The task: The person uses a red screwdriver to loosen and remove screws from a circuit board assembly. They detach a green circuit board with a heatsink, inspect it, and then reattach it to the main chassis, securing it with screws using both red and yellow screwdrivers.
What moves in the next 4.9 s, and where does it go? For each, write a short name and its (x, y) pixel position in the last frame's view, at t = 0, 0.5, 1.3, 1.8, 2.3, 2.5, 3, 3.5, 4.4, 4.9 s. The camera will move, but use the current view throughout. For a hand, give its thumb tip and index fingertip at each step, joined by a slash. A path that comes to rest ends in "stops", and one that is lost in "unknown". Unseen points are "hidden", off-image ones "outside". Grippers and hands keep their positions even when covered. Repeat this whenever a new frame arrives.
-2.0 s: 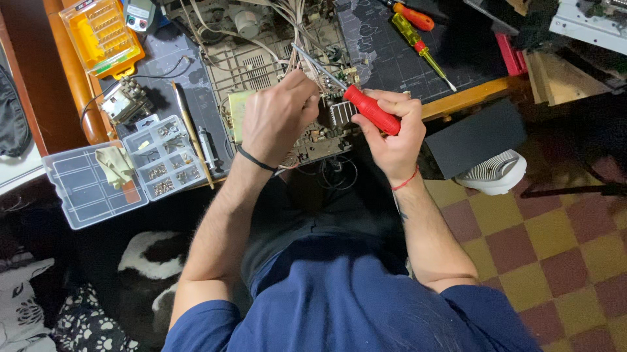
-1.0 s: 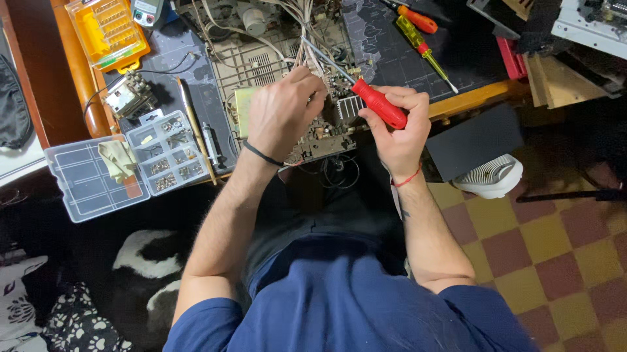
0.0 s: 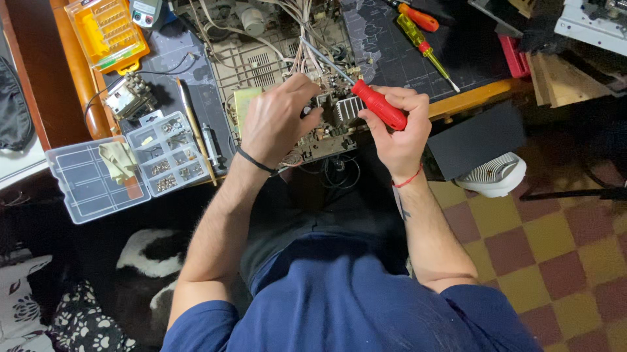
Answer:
red-handled screwdriver: (365, 93) (365, 93) (365, 93) (364, 93) (364, 93) (364, 93) (363, 95) (363, 96) (411, 96) (382, 78)
left hand: (318, 110)/(316, 97) (317, 110)/(316, 99) (319, 109)/(317, 99) (319, 93)/(314, 102) (317, 90)/(310, 105) (324, 89)/(315, 105) (319, 92)/(306, 107) (317, 87)/(311, 98) (316, 102)/(310, 92) (305, 97)/(305, 82)
right hand: (358, 110)/(389, 100) (357, 111)/(387, 99) (357, 112)/(387, 101) (357, 110)/(387, 99) (358, 110)/(388, 99) (356, 112)/(387, 100) (356, 112)/(387, 103) (358, 114)/(388, 104) (419, 114)/(437, 108) (390, 101)/(405, 80)

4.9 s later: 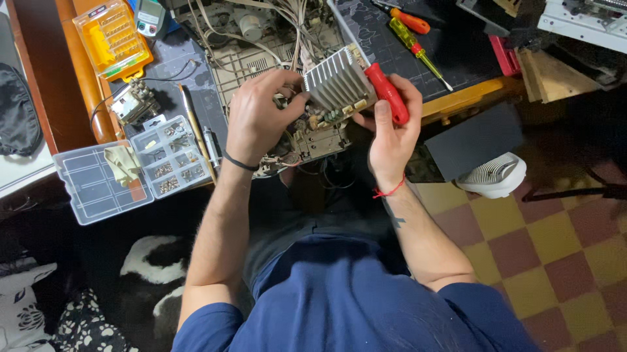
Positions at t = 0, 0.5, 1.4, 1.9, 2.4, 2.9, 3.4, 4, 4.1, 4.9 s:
red-handled screwdriver: (377, 77) (371, 76) (403, 76) (397, 79) (404, 95) (362, 114) (391, 65) (387, 60) stops
green circuit board with heatsink: (327, 93) (326, 96) (335, 105) (311, 53) (299, 49) (296, 51) (300, 50) (298, 48) (299, 49) (299, 44)
left hand: (304, 97)/(304, 84) (337, 161)/(306, 90) (318, 141)/(322, 106) (284, 86)/(282, 65) (270, 69)/(261, 92) (268, 67)/(251, 93) (267, 63)/(274, 69) (265, 58)/(256, 88) (268, 61)/(258, 86) (276, 74)/(287, 68)
right hand: (385, 99)/(399, 79) (374, 97)/(387, 78) (408, 94)/(416, 77) (401, 94)/(409, 78) (414, 107)/(418, 94) (369, 127)/(375, 112) (391, 75)/(399, 60) (340, 78)/(341, 72) (327, 82)/(330, 78) (301, 71)/(308, 74)

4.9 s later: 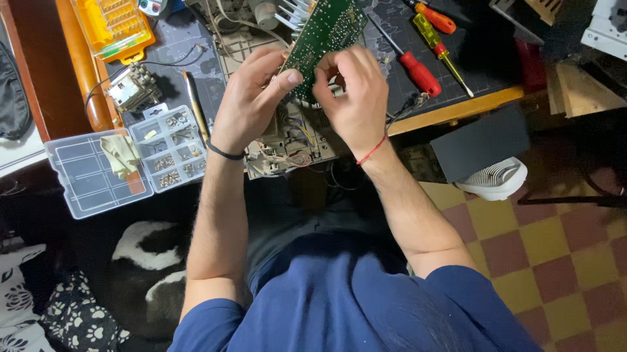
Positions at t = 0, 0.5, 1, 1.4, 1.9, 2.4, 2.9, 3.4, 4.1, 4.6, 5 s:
red-handled screwdriver: (410, 64) (410, 64) (412, 62) (426, 59) (382, 101) (378, 100) (429, 64) (416, 66) stops
left hand: (297, 74)/(306, 66) (295, 69)/(282, 87) (281, 60)/(299, 61) (281, 58)/(290, 78) (277, 56)/(276, 83) (281, 58)/(284, 79) (274, 54)/(292, 67) (286, 62)/(288, 78) (286, 70)/(300, 56) (284, 69)/(299, 60) (289, 73)/(298, 57)
right hand: (320, 69)/(327, 73) (320, 67)/(328, 70) (410, 71)/(421, 58) (421, 72)/(428, 60) (388, 110)/(382, 94) (387, 106)/(380, 94) (431, 73)/(433, 55) (331, 72)/(357, 38) (315, 68)/(370, 10) (316, 70)/(370, 15) (311, 70)/(326, 52)

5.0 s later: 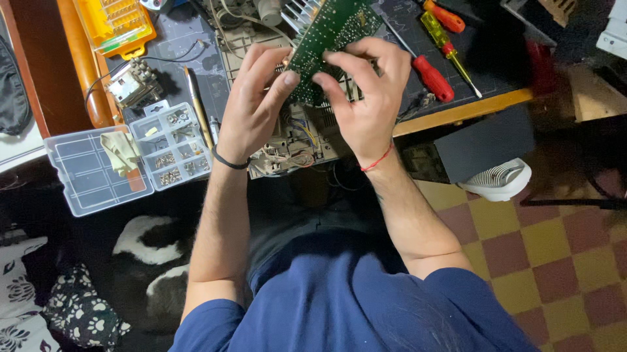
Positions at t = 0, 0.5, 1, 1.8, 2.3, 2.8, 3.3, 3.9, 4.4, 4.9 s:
left hand: (292, 73)/(301, 56) (293, 78)/(302, 55) (282, 67)/(296, 53) (294, 79)/(297, 53) (310, 104)/(304, 63) (306, 94)/(301, 56) (294, 81)/(300, 47) (297, 83)/(300, 49) (301, 90)/(300, 48) (290, 79)/(298, 51)
right hand: (315, 69)/(330, 51) (323, 66)/(331, 65) (362, 82)/(362, 90) (342, 73)/(393, 21) (327, 73)/(373, 13) (324, 70)/(372, 14) (321, 69)/(384, 10) (324, 73)/(332, 73) (327, 71)/(330, 76) (338, 68)/(353, 64)

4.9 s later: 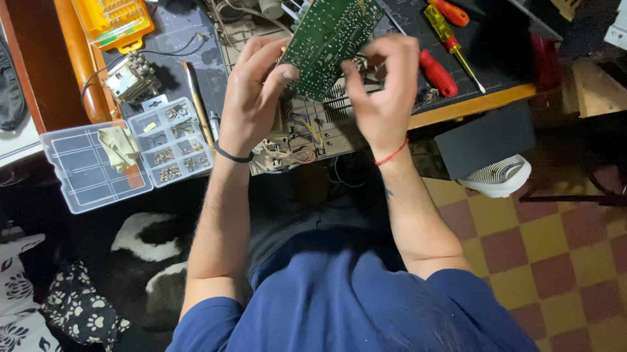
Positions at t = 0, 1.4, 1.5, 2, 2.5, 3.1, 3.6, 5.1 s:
green circuit board with heatsink: (329, 43) (331, 42) (332, 42) (363, 87) (357, 97) stops
left hand: (295, 74)/(302, 44) (281, 55)/(295, 22) (305, 79)/(301, 36) (323, 113)/(336, 97) (339, 145)/(330, 114) (340, 96)/(338, 93) (339, 87)/(327, 99) (338, 90)/(328, 104)
right hand: (343, 62)/(358, 58) (351, 54)/(357, 46) (353, 55)/(357, 32) (410, 94)/(408, 41) (367, 136)/(369, 84) (364, 132)/(367, 95) (358, 136)/(367, 97) (357, 133)/(366, 97)

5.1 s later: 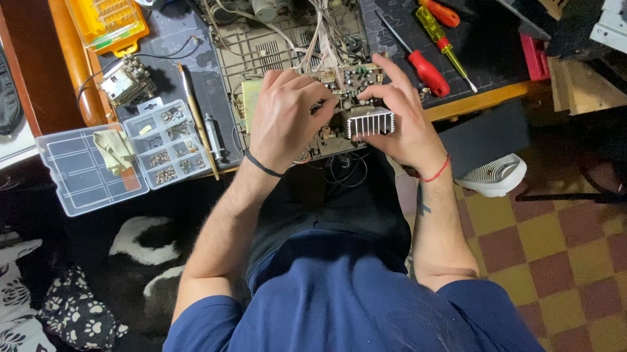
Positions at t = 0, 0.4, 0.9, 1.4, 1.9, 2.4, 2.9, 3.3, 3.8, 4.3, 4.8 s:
green circuit board with heatsink: (349, 102) (349, 101) (341, 102) (333, 103) stops
left hand: (332, 94)/(322, 107) (334, 94)/(322, 106) (333, 154)/(317, 76) (323, 148)/(316, 71) (322, 143)/(314, 73) (322, 141)/(312, 73) (327, 143)/(312, 73) (328, 143)/(311, 76) (321, 143)/(311, 76) stops
right hand: (351, 135)/(359, 100) (351, 135)/(361, 100) (358, 150)/(366, 93) (332, 98)/(338, 85) (339, 93)/(345, 98) (342, 90)/(343, 97) (349, 94)/(351, 99) (343, 95)/(351, 100) (343, 91)/(353, 99) (336, 99)/(348, 95) (337, 93)/(347, 96)

